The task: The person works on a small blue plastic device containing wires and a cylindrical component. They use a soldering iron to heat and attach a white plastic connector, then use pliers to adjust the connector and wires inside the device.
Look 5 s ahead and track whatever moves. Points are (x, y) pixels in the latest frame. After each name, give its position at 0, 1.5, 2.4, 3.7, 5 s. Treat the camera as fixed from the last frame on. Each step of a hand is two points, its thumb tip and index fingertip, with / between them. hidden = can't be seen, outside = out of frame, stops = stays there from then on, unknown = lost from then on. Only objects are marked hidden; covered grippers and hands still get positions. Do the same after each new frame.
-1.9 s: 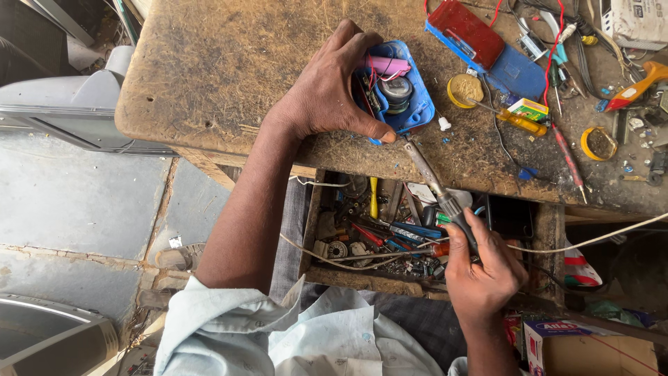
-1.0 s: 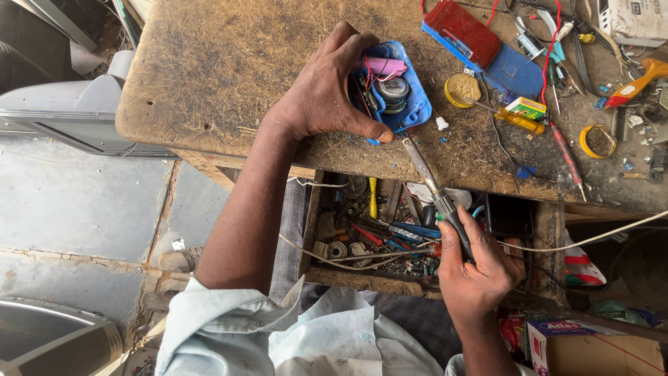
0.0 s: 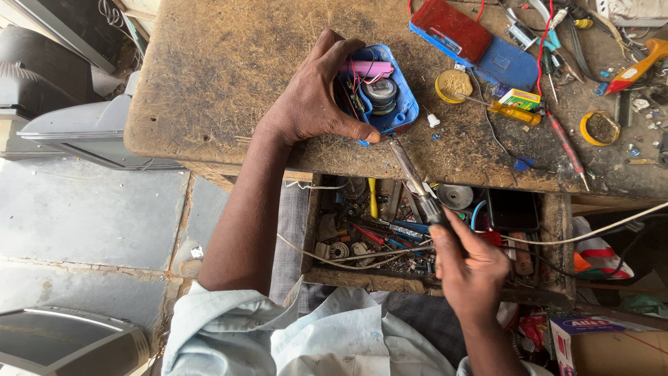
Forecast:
soldering iron: (427, 204) (423, 206) (421, 208) (419, 207) (414, 209)
right hand: (436, 233)/(444, 210) (439, 230)/(429, 212) (434, 238)/(429, 214) (431, 237)/(423, 214) (414, 237)/(416, 232)

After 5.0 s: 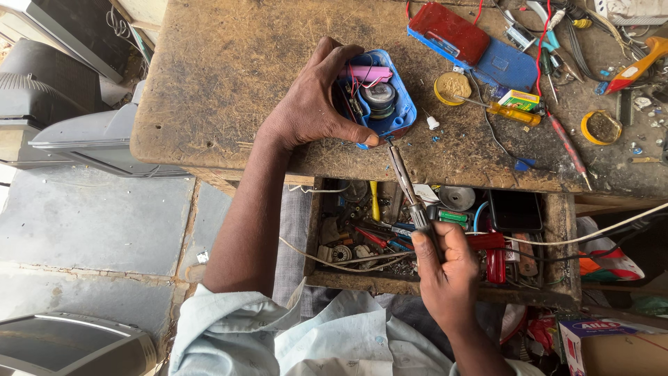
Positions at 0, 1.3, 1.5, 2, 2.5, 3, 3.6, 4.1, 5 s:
right hand: (416, 239)/(418, 233) (426, 225)/(435, 216) (423, 226)/(431, 216) (427, 224)/(438, 214) (424, 230)/(435, 214) (422, 231)/(433, 215) (421, 232)/(436, 215) (429, 225)/(439, 211) (421, 227)/(430, 213)

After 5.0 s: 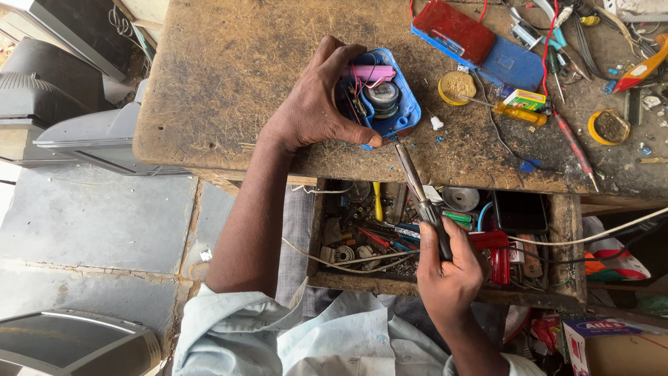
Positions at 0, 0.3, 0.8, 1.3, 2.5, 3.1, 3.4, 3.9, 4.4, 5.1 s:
right hand: (425, 227)/(434, 213) (420, 228)/(425, 215) (426, 226)/(435, 214) (424, 222)/(443, 210) (434, 225)/(450, 211) (431, 226)/(448, 212) (428, 227)/(445, 213) (424, 229)/(441, 213) (430, 226)/(448, 212) (428, 229)/(439, 214)

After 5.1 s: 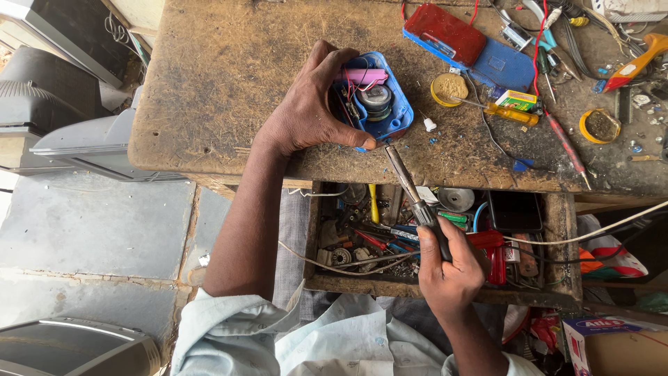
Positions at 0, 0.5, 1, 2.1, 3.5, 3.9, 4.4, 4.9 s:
right hand: (424, 229)/(435, 213) (419, 229)/(430, 216) (422, 225)/(435, 210) (418, 224)/(430, 208) (427, 224)/(435, 208) (426, 226)/(434, 210) (428, 225)/(436, 211) (416, 233)/(422, 221)

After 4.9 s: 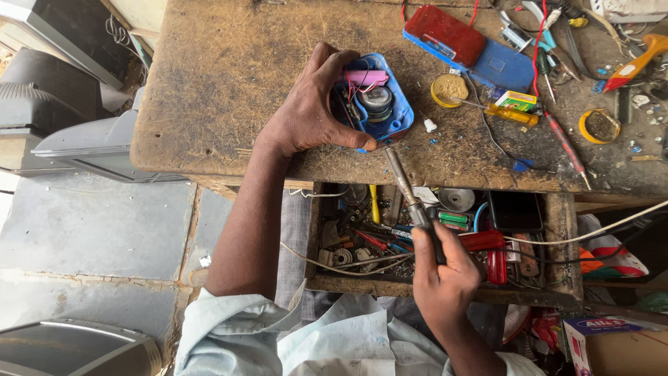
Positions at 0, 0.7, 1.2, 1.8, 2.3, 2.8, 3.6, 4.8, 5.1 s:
soldering iron: (417, 212) outside outside hidden hidden hidden hidden hidden hidden
small white plastic connector: (430, 125) (430, 125) (430, 125) (430, 125) (427, 124) (404, 149) (393, 138) (389, 149) (388, 150)
left hand: (369, 152)/(356, 50) (373, 155)/(359, 61) (372, 140)/(341, 40) (367, 129)/(329, 33) (369, 132)/(331, 38) (370, 137)/(331, 41) (373, 145)/(335, 44) (370, 158)/(344, 58) (370, 160)/(345, 61)
right hand: (417, 232)/(422, 219) outside outside (429, 140)/(451, 118) (426, 138)/(438, 128) (404, 157)/(412, 149) (390, 150)/(399, 139) (394, 152)/(390, 134) (390, 150)/(390, 138)

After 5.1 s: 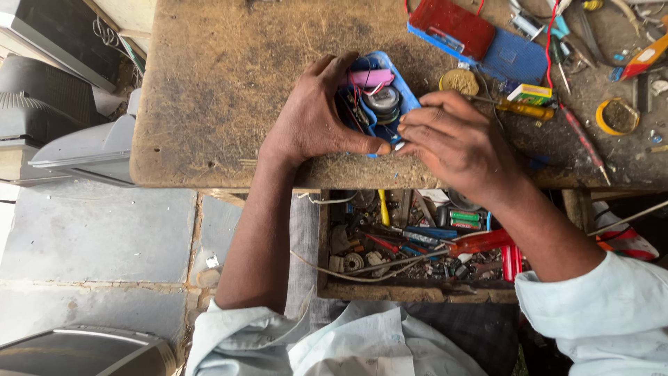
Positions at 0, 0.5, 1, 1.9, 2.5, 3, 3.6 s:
open blue plastic device with pink battery: (378, 102) (377, 102) (378, 102) (380, 110) (384, 111) stops
left hand: (382, 158)/(352, 53) (380, 155)/(353, 54) (378, 160)/(352, 38) (389, 173)/(350, 39) (390, 176)/(355, 43) (391, 177)/(357, 48) (385, 174)/(359, 52)
right hand: (402, 146)/(403, 134) (402, 149)/(406, 137) (401, 155)/(400, 121) (401, 166)/(407, 133) (403, 170)/(402, 137) (403, 161)/(405, 144) (408, 165)/(423, 157)

